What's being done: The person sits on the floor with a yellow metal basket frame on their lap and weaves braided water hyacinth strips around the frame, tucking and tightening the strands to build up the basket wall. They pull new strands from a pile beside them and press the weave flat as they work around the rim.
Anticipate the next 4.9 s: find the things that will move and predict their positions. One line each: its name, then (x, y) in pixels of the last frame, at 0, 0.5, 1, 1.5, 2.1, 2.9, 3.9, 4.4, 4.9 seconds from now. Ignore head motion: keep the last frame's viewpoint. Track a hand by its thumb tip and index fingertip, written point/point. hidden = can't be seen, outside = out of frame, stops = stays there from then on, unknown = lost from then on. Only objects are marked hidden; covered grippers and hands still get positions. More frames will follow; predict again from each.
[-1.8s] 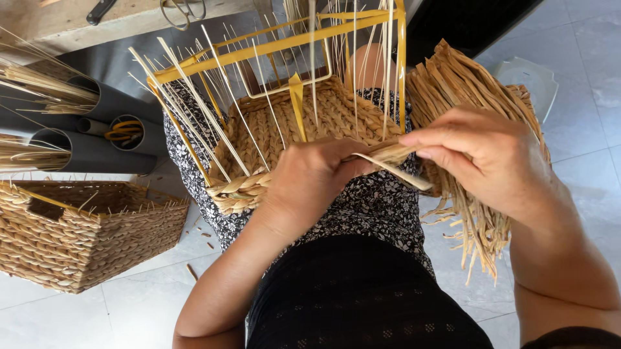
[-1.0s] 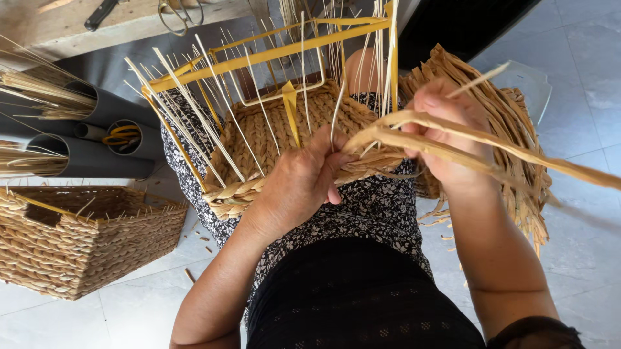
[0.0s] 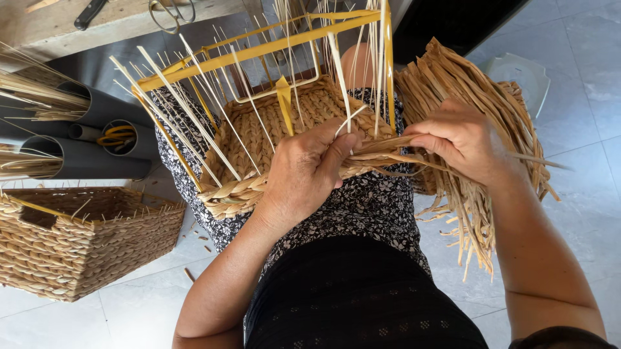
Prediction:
water hyacinth weaving strands: (408, 147) (392, 145) (398, 150) (413, 115) (400, 130) (401, 155) (427, 111) (398, 81) (397, 86)
left hand: (354, 138)/(358, 139) (354, 154)/(337, 117) (358, 143)/(363, 134) (365, 133)/(351, 140) (362, 140)/(358, 137) (373, 132)/(376, 131) (392, 132)/(375, 135) (391, 135)/(377, 131) (380, 134)/(370, 135)
right hand: (408, 145)/(406, 133) (371, 187)/(396, 151) (420, 166)/(410, 154) (397, 163)/(397, 149) (423, 131)/(407, 142) (400, 143)/(402, 138) (448, 124)/(453, 121) (382, 100)/(401, 79) (396, 111)/(406, 103)

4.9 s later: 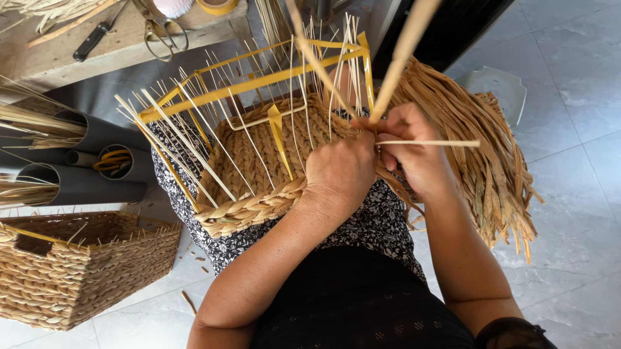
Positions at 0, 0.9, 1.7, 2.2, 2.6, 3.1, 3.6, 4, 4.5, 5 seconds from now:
yellow metal basket frame with partly woven wall: (272, 136) (275, 138) (278, 135) (276, 129) (277, 133) (280, 129) (286, 127) (279, 131) (287, 126) (287, 127)
water hyacinth weaving strands: (380, 105) (377, 96) (447, 123) (439, 106) (401, 128) stops
left hand: (368, 150)/(358, 151) (322, 147)/(325, 138) (198, 183)/(199, 176) (190, 188)/(167, 164) (195, 194)/(170, 167) (203, 185)/(178, 160) (210, 183)/(181, 159) (262, 217)/(234, 204) (269, 221)/(232, 197) (268, 214)/(250, 188)
right hand: (381, 128)/(390, 120) (404, 131)/(399, 127) (459, 96)/(454, 94) (474, 47)/(473, 33) (364, 53)/(366, 61) (349, 125)/(336, 121) (292, 110)/(297, 107) (301, 183)/(291, 169) (300, 157)/(306, 152) (264, 188)/(276, 184)

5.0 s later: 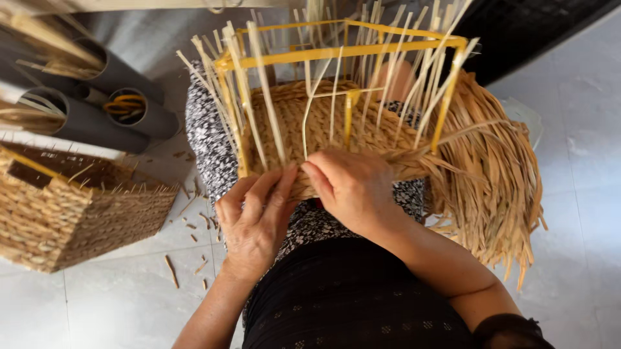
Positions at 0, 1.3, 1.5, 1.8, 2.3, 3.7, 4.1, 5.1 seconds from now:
yellow metal basket frame with partly woven wall: (338, 111) (319, 119) (317, 120) (316, 122) (313, 118) (321, 120) stops
water hyacinth weaving strands: (466, 141) (457, 161) (444, 179) (435, 188) (464, 206) (378, 196) (378, 207) (359, 154)
left hand: (295, 196)/(290, 165) (433, 149)/(424, 145) (432, 142)/(420, 142) (429, 141)/(419, 147) (402, 139)/(407, 142) (362, 207)/(379, 208) (352, 250)/(354, 253) (416, 181)/(433, 142)
right hand: (301, 169)/(314, 167) (421, 233)/(441, 186) (405, 188)/(431, 156) (430, 170)/(433, 158) (416, 148)/(423, 138) (415, 168)/(409, 144) (403, 155)/(404, 144) (399, 141)/(396, 143)

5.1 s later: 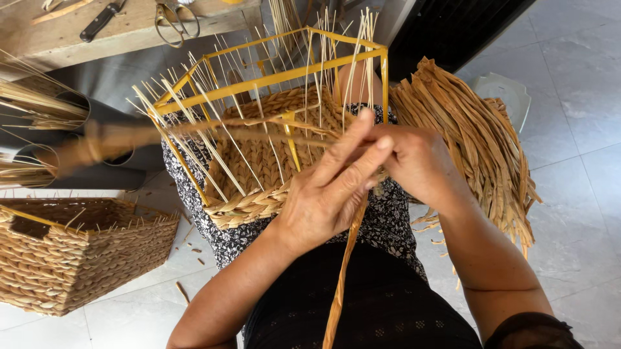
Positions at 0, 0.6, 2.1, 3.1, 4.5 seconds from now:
water hyacinth weaving strands: (325, 160) (343, 192) (298, 180) (279, 144) (282, 210)
left hand: (380, 179)/(381, 140) (321, 172)/(322, 166) (283, 125)/(313, 121) (335, 169)/(332, 136) (146, 233)/(141, 220)
right hand: (368, 140)/(366, 142) (373, 139)/(377, 135) (356, 157)/(358, 157) (357, 152)/(347, 144) (459, 113)/(469, 104)

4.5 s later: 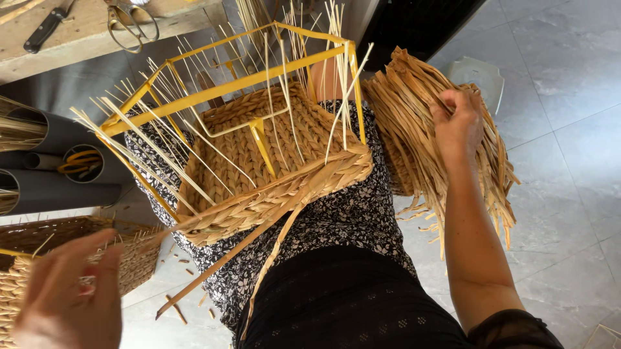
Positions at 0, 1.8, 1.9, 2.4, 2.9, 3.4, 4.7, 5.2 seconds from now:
yellow metal basket frame with partly woven wall: (254, 141) (264, 132) stops
water hyacinth weaving strands: (262, 215) hidden (208, 247) (217, 204) (220, 201) (219, 202) (247, 178) (226, 218)
right hand: (432, 101)/(441, 91) (358, 152)/(352, 135) (348, 148)/(345, 126) (345, 158)/(351, 152) (345, 177)/(351, 169) (334, 141)/(338, 136) (319, 153)/(320, 146) (312, 154)/(308, 150)

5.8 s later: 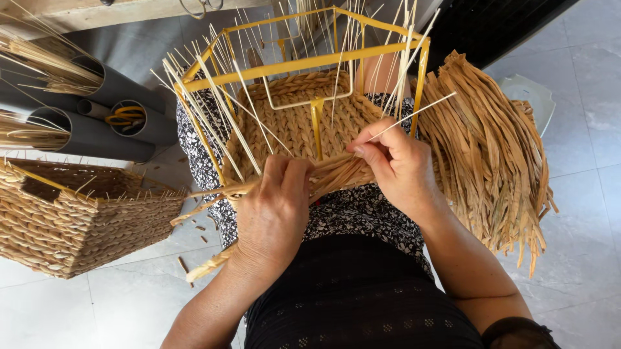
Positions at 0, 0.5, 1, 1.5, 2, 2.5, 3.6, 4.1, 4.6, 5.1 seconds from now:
water hyacinth weaving strands: (281, 184) (294, 187) (283, 184) (288, 188) (314, 170) (308, 153) (257, 148) (301, 179) (301, 186) (308, 179)
left hand: (307, 173)/(304, 167) (349, 209)/(339, 200) (337, 188)/(326, 181) (343, 179)/(341, 173) (324, 169)/(312, 164) (337, 168)/(332, 145) (294, 145)/(322, 111) (293, 170)/(282, 155) (313, 200)/(278, 183) (308, 189)/(297, 181)
right hand: (357, 143)/(362, 139) (357, 141)/(363, 139) (353, 158)/(357, 145) (351, 155)/(352, 140) (338, 171)/(335, 151) (346, 148)/(348, 141) (343, 138)/(340, 138) (337, 151)/(343, 143) (342, 146)/(346, 135) (331, 191)/(326, 157)

